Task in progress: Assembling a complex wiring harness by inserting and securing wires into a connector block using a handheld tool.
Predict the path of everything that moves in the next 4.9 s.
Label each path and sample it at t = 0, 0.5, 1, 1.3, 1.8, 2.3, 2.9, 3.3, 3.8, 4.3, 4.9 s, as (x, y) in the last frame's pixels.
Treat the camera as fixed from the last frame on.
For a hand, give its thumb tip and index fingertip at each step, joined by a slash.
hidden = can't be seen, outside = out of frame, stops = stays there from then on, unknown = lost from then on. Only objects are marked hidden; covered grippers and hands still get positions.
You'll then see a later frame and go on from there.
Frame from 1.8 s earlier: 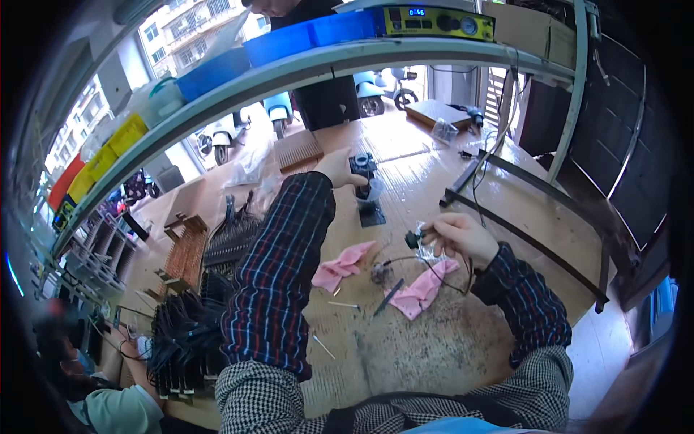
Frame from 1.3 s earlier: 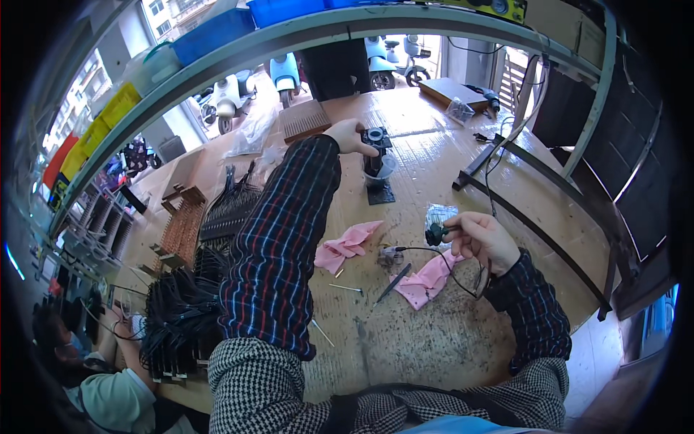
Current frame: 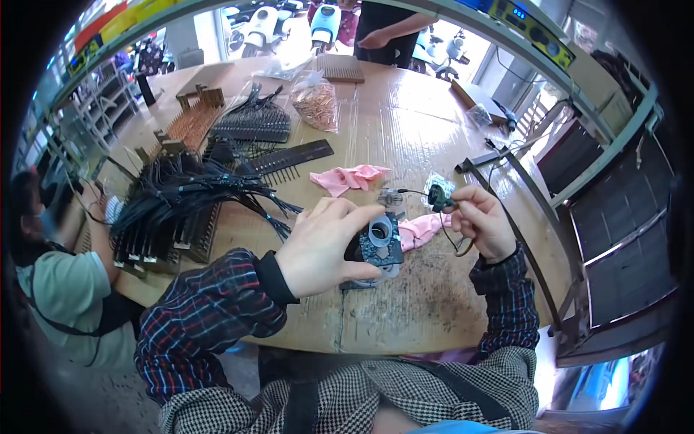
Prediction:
dark glue syringe barrel: (380, 232) (379, 224) (380, 218) (380, 218) (380, 218) (380, 218) (380, 218) (380, 218) (390, 219) (401, 188) (399, 186)
green syringe cap with air hose: (438, 199) (409, 192) (411, 191) (412, 191) (416, 193) (421, 197) (420, 196) (432, 183) (415, 183) (372, 160) (371, 153)
left hand: (371, 271)/(374, 209) (375, 251)/(383, 222) (368, 231)/(369, 199) (352, 199)/(349, 182) (343, 201)/(350, 187) (346, 203)/(349, 191) (337, 205)/(345, 191) (344, 204)/(355, 185) (373, 230)/(393, 194) (389, 205)/(402, 139) (386, 229)/(392, 197)
right hand: (465, 203)/(456, 197) (439, 200)/(428, 192) unknown

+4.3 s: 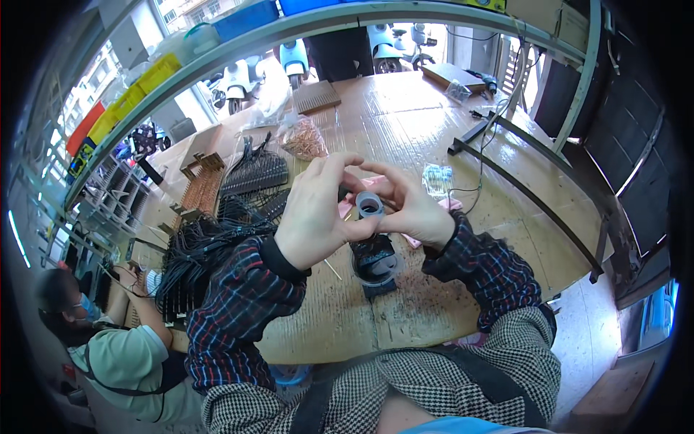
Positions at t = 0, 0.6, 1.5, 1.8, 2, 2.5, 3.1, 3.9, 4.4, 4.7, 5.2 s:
black metal stand with plastic cup: (375, 260) (375, 260) (375, 260) (375, 260) (375, 260) (375, 260) (366, 259) (330, 166) (371, 145) (376, 147) (379, 144)
dark glue syringe barrel: (369, 208) (369, 206) (363, 226) (365, 230) (367, 230) (356, 214) (367, 213) (453, 216) (434, 227) stops
green syringe cap with air hose: (343, 190) (336, 186) (379, 204) (383, 210) (384, 212) (369, 187) (380, 186) (471, 202) (439, 222) (447, 216) (450, 218)
clip-on trigger switch with black cable: (383, 203) (383, 203) (383, 203) (383, 203) (383, 203) (383, 203) (383, 203) (383, 203) (383, 203) (383, 203) (428, 211)
left hand: (367, 224)/(358, 165) (376, 243)/(374, 213) (381, 235)/(366, 218) (384, 238)/(369, 222) (383, 237)/(370, 220) (375, 222)/(356, 210) (372, 257)/(360, 212) (333, 136)/(325, 99) (369, 122)/(358, 98) (383, 130)/(372, 109) (419, 213)/(429, 197)
right hand: (371, 223)/(364, 170) (371, 222)/(358, 164) (384, 219)/(382, 188) (387, 240)/(387, 194) (387, 239)/(393, 193) (370, 233)/(386, 182) (366, 221)/(366, 199) (458, 218)/(461, 204) (431, 239)/(435, 225) (437, 231)/(445, 203) (440, 231)/(448, 197)

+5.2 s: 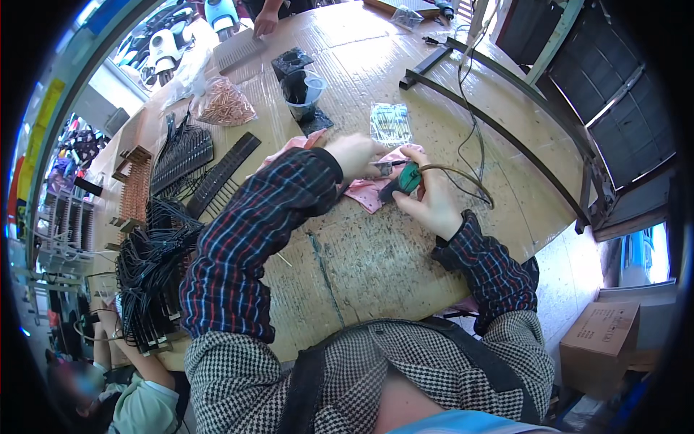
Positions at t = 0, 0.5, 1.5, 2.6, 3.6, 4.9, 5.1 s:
dark glue syringe barrel: (394, 189) (414, 175) (393, 159) (407, 174) (414, 139) (411, 152) (409, 152)
green syringe cap with air hose: (410, 177) (442, 156) hidden hidden (427, 116) (421, 138) (418, 140)
clip-on trigger switch with black cable: (381, 168) (366, 163) hidden hidden hidden hidden hidden
long fixture loaded with black wires: (179, 274) (179, 274) (179, 274) (179, 274) (179, 274) (188, 287) (202, 304)
left hand: (370, 168)/(380, 146) (364, 186)/(366, 165) (382, 192)/(375, 165) (398, 194)/(405, 188) (343, 163)/(327, 137) (206, 313)/(190, 313) (219, 356)/(196, 345)
right hand: (398, 195)/(405, 150) (415, 175)/(438, 136) (390, 157)/(409, 120) (395, 130)/(396, 126) (402, 145)/(406, 136) (395, 159)/(406, 149) (394, 162)/(405, 152)

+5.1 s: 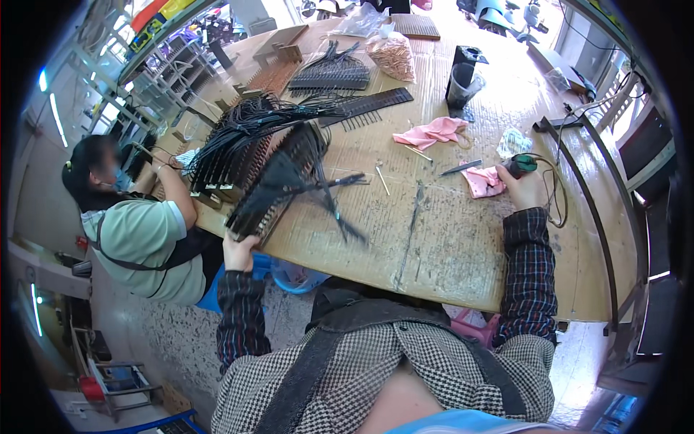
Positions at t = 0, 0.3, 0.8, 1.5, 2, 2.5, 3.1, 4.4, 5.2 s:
dark glue syringe barrel: (513, 169) (513, 170) (511, 168) (510, 172) (510, 181) (509, 173) hidden (511, 165) (464, 173)
green syringe cap with air hose: (524, 164) (525, 164) (522, 163) (520, 172) (522, 182) (517, 173) hidden (523, 166) (496, 170)
long fixture loaded with black wires: (278, 184) (283, 192) (281, 203) (341, 229) (378, 210) (373, 185) (373, 185) (373, 185) (372, 217)
left hand: (256, 235)/(243, 214) (234, 238)/(230, 220) (201, 201)/(217, 193) (357, 132)/(371, 153) (423, 129)/(429, 149) (437, 22)/(467, 72) unknown
right hand: (500, 169)/(510, 168) (500, 168)/(511, 169) (496, 168)/(508, 167) (499, 173)/(504, 164) (500, 181)/(506, 170) (499, 175)/(504, 165) (494, 172)/(497, 167) (500, 164)/(505, 155) (452, 166)/(453, 161)

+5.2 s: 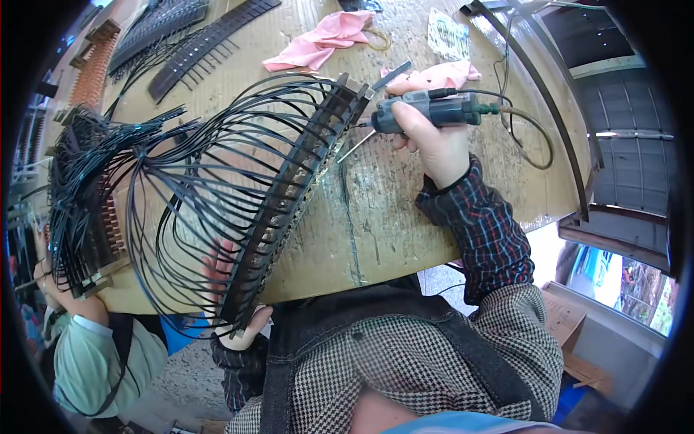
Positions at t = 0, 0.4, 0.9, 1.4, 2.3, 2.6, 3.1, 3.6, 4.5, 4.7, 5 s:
dark glue syringe barrel: (418, 113) (410, 117) (416, 119) (414, 117) (440, 90) (457, 86) (486, 58) (506, 52) hidden hidden hidden
green syringe cap with air hose: (473, 109) (465, 114) (470, 117) (468, 117) (489, 76) (500, 79) (528, 51) (547, 44) hidden hidden hidden
clip-on trigger switch with black cable: (416, 99) (408, 103) (410, 104) (407, 104) (440, 74) (454, 72) (483, 44) hidden hidden hidden hidden
left hand: (260, 307)/(239, 281) (262, 314)/(248, 285) (260, 317)/(246, 285) (260, 317)/(243, 282) (265, 297)/(236, 267) (265, 295)/(236, 265) (264, 299)/(219, 267) (328, 360)/(303, 364) unknown
right hand: (397, 106)/(392, 93) (384, 117)/(383, 99) (386, 117)/(386, 98) (384, 117)/(385, 99) (428, 81)/(413, 75) (442, 81)/(433, 69) (474, 49)/(456, 43) (494, 45)/(480, 41) unknown

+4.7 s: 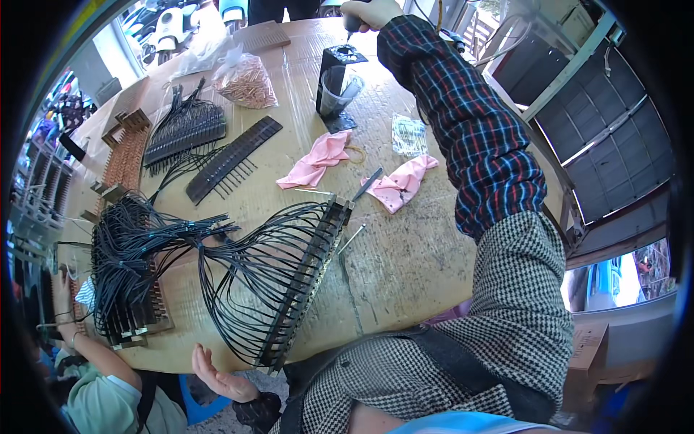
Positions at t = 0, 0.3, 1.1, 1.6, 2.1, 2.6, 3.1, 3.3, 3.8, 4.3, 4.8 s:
dark glue syringe barrel: (352, 20) (350, 24) (370, 27) (424, 166) (384, 202) (381, 207) (384, 208) (387, 206) (431, 158) stops
green syringe cap with air hose: hidden hidden hidden (446, 150) (418, 190) (417, 196) (419, 196) (423, 195) (452, 140) stops
long fixture loaded with black wires: (307, 282) (307, 282) (307, 282) (302, 280) (304, 279) (304, 280) (303, 282) (303, 281) (315, 270) stops
glue-stained pink cloth: (400, 183) (400, 183) (400, 183) (400, 183) (400, 183) (400, 183) (400, 183) (400, 183) (400, 183) (400, 183) (419, 202)
left hand: (217, 374)/(197, 348) (220, 369)/(203, 342) (222, 367)/(206, 339) (286, 357)/(253, 335) (284, 360)/(253, 342) (281, 365)/(251, 345) (283, 365)/(249, 341) (283, 365)/(252, 343) (361, 347)/(357, 331) (373, 185)/(371, 178) (403, 194)/(399, 192)
right hand: (345, 5)/(352, 17) (341, 13)/(347, 24) (360, 7)/(369, 17) (406, 173)/(403, 165) (365, 205)/(363, 194) (364, 211)/(361, 198) (366, 211)/(363, 197) (371, 208)/(369, 196) (422, 151)/(417, 155) (431, 153)/(420, 155) (427, 157)/(416, 158)

